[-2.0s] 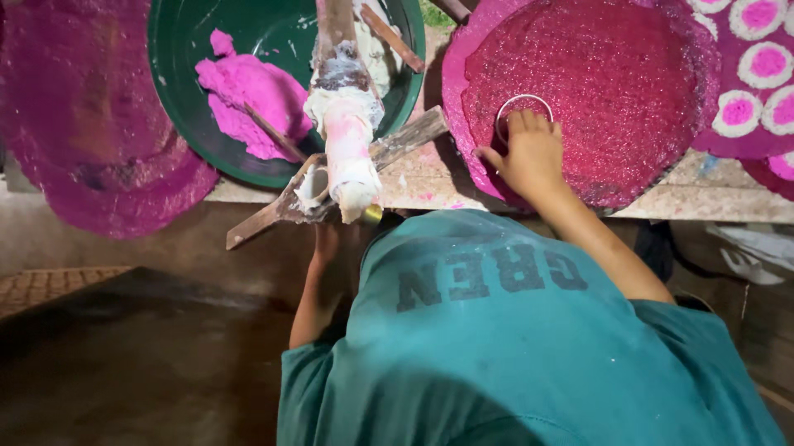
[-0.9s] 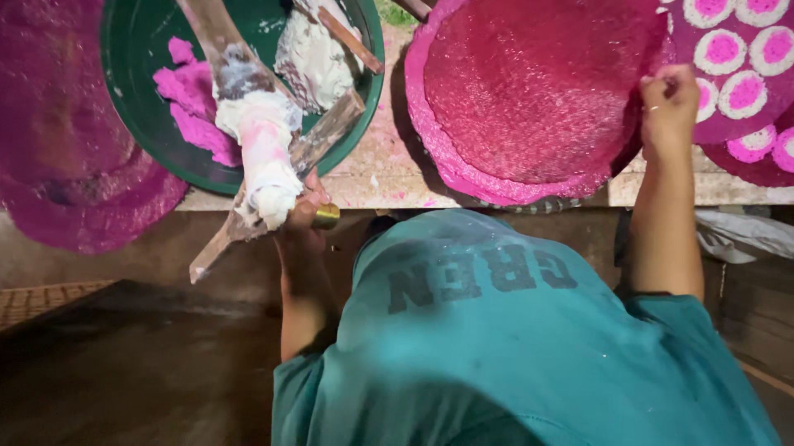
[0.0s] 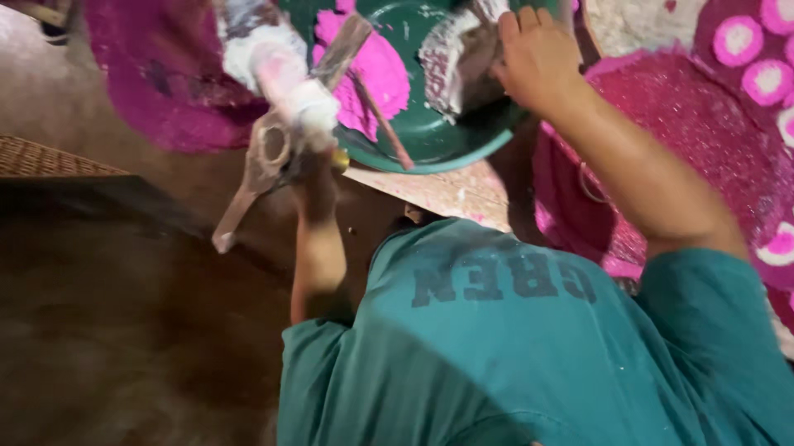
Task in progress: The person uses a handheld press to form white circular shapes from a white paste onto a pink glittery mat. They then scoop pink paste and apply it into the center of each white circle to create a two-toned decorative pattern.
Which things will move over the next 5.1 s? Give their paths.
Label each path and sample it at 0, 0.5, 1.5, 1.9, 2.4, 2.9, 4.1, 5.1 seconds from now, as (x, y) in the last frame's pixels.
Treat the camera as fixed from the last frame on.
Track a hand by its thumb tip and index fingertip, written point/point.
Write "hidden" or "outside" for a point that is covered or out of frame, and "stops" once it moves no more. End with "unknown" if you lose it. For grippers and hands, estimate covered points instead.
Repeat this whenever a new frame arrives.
wooden press base with brass barrel: (275, 146) (310, 149) (345, 115) (342, 107) (339, 111) (322, 79) (391, 81) (652, 189)
wooden-handled press plunger: (261, 52) (306, 69) (420, 41) (411, 27) (403, 30) outside outside outside
wooden spatula with white paste: (494, 12) (509, 21) (384, 107) (382, 98) (379, 103) (392, 66) hidden hidden
left hand: (324, 140)/(318, 123) (340, 132)/(330, 109) (378, 121)/(369, 65) (381, 110)/(372, 49) (365, 103)/(353, 40) (339, 40)/outside (406, 120)/(419, 104) (647, 189)/(672, 156)
right hand: (508, 66)/(509, 28) (534, 37)/(532, 21) (416, 116)/(401, 97) (428, 110)/(415, 92) (421, 116)/(416, 96) (419, 110)/(384, 57) (491, 18)/outside (769, 286)/(738, 193)

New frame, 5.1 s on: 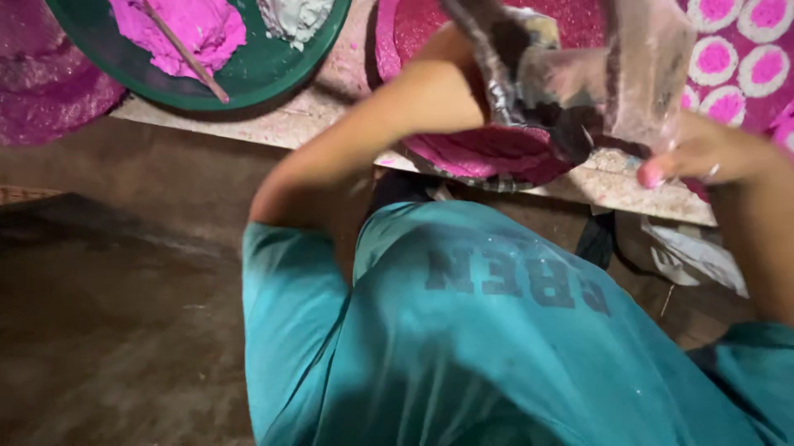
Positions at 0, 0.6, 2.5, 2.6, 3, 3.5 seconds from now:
wooden press base with brass barrel: (511, 89) (510, 102) (457, 92) (475, 100) (623, 102) (630, 105)
wooden-handled press plunger: (639, 77) (601, 91) (493, 52) (523, 61) (713, 107) (718, 114)
thin white ring mold: hidden (449, 81) (444, 92) (444, 92) (466, 93) (445, 72)
left hand: (508, 90)/(527, 48) (452, 111)/(464, 65) unknown
right hand: (617, 173)/(590, 80) (612, 168)/(564, 136) (533, 81)/(518, 130) (569, 95)/(540, 142) (716, 157)/(615, 162) (740, 173)/(618, 165)

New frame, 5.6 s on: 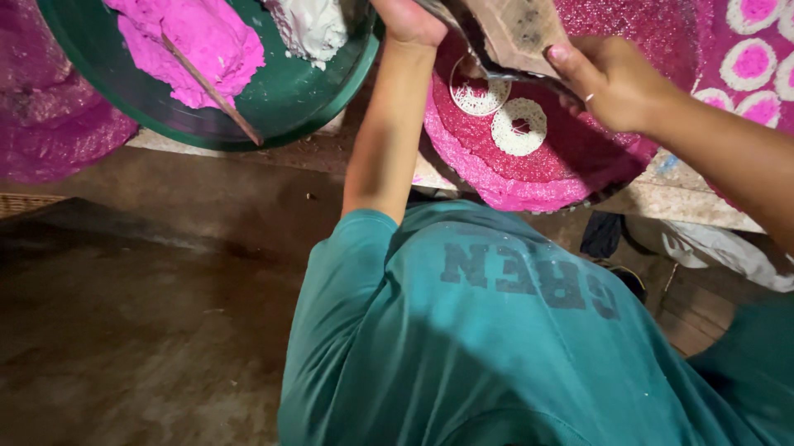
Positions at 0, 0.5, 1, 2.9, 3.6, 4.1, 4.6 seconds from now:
wooden press base with brass barrel: (490, 68) (534, 32) (720, 63) (504, 90) (486, 74) (672, 54) (701, 125)
wooden-handled press plunger: (521, 27) (601, 21) (789, 90) (532, 49) (511, 42) (718, 57) (740, 116)
thin white ring mold: (480, 84) (480, 84) (505, 82) (500, 90) (500, 90) (501, 91) (561, 55)
right hand: (556, 49)/(560, 84) (656, 33)/(648, 66) outside/(723, 110) (574, 69)/(585, 115) (553, 61)/(563, 83) (753, 81)/(703, 129) (724, 180)/(679, 181)

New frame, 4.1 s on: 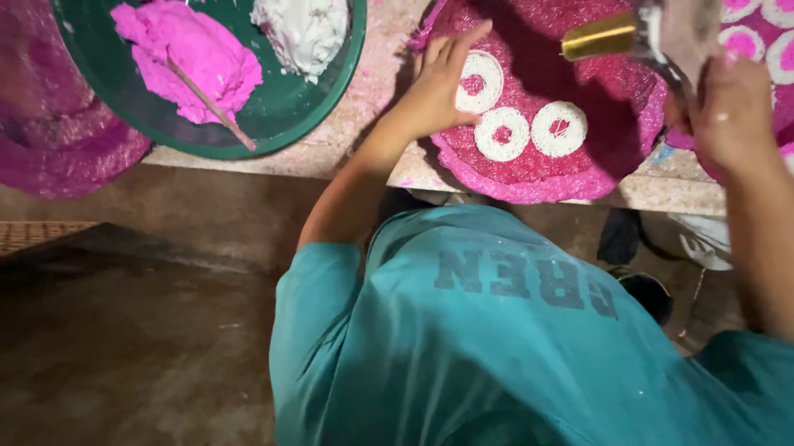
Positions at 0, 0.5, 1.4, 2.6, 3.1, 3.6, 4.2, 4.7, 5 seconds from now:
wooden press base with brass barrel: (643, 35) (676, 104) (261, 191) (127, 94) (22, 61) (175, 95) (84, 86) (93, 70) (71, 64)
wooden-handled press plunger: (689, 35) (714, 93) (503, 292) outside outside outside outside outside outside
thin white ring mold: (475, 82) (532, 43) (498, 58) stops
wooden spatula with white paste: hidden outside outside outside (242, 7) (139, 116) (154, 41) (133, 64) (170, 86)
left hand: (479, 114)/(479, 28) (539, 88)/outside (307, 252)/(323, 229) (153, 78)/(141, 58) (31, 42)/outside (200, 103)/(182, 50) (137, 71)/(89, 13) (148, 56)/(108, 12) outside
right hand: (723, 56)/(681, 109) (701, 158)/(660, 163) (569, 272)/(578, 231) outside (286, 15)/(278, 5) (222, 120)/(170, 95) (280, 90)/(250, 60) (252, 93)/(193, 51) (226, 117)/(185, 80)

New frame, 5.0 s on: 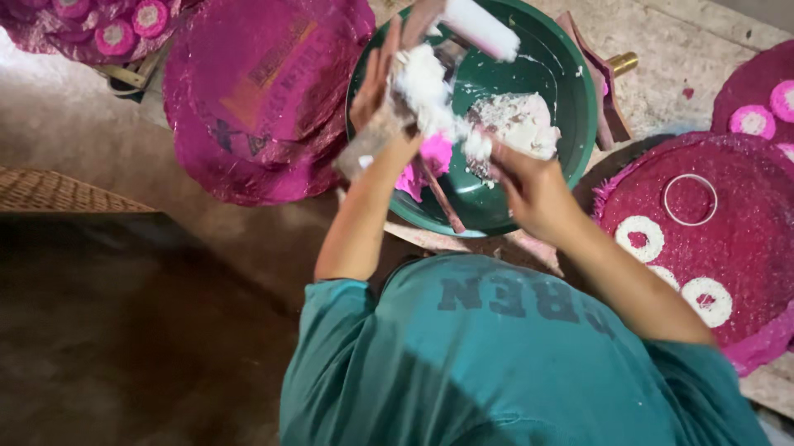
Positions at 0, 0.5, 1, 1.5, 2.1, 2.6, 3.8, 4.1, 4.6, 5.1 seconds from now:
wooden press base with brass barrel: (403, 109) (408, 81) (417, 92) (413, 106) (470, 89) (398, 61) (744, 268) outside outside (777, 225)
wooden-handled press plunger: (457, 17) (439, 7) (451, 15) (465, 21) (535, 10) outside outside outside outside outside
thin white ring mold: (690, 199) (690, 199) (690, 199) (690, 199) (690, 199) (690, 199) (690, 199) (690, 199) (690, 199) (618, 209)
wooden spatula with white paste: (474, 141) (481, 133) (601, 56) (584, 61) (515, 62) (546, 68) (590, 106) hidden hidden hidden
round glittery pink mesh mat: (701, 245) (701, 245) (701, 245) (701, 245) (701, 245) (701, 245) (701, 245) (675, 212) (710, 219) (677, 205)
left hand: (428, 69)/(400, 28) (429, 71)/(417, 42) (428, 114)/(439, 102) (432, 142)/(444, 110) (487, 122)/(487, 115) (433, 89)/(433, 84) (707, 258)/(745, 234) (615, 149)/(607, 130) (594, 234)/(604, 186) (583, 242)/(606, 232)
right hand: (497, 173)/(487, 141) (504, 160)/(497, 133) (616, 91)/(613, 87) (597, 90)/(596, 73) (522, 107)/(519, 95) (571, 97)/(570, 73) outside/(774, 300) outside outside (764, 327)/(740, 285)

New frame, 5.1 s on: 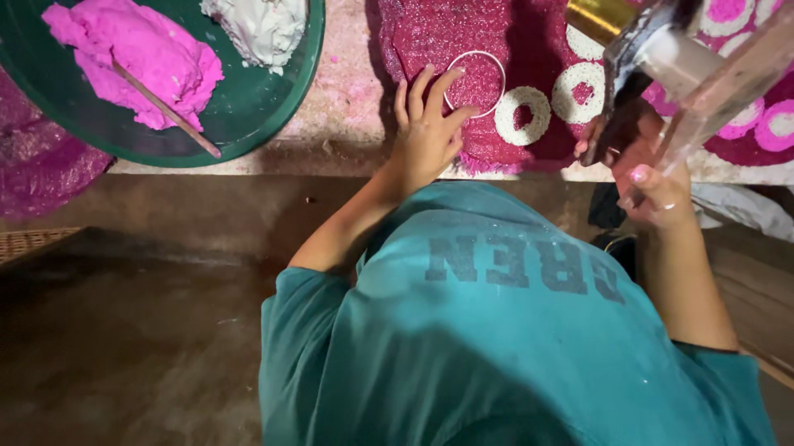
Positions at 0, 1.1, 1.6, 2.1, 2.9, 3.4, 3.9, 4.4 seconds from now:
wooden press base with brass barrel: (630, 43) (475, 120) (473, 89) (529, 96) (679, 47) (654, 54) (645, 61) (653, 58)
wooden-handled press plunger: (717, 87) (520, 86) (513, 59) (581, 71) (775, 58) (741, 68) stops
thin white ring mold: (474, 84) (448, 96) (448, 96) (448, 96) (448, 96) (472, 44) (487, 64) (487, 64)
round glittery pink mesh mat: (515, 62) (515, 62) (515, 62) (515, 62) (546, 45) (532, 59) (544, 67) (522, 51)
right hand: (635, 173)/(610, 127) (561, 112)/(547, 163) (539, 92)/(544, 126) (624, 99)/(603, 136) outside/(664, 104) (765, 127)/(640, 113) (757, 134)/(644, 125) (759, 135)/(640, 124)

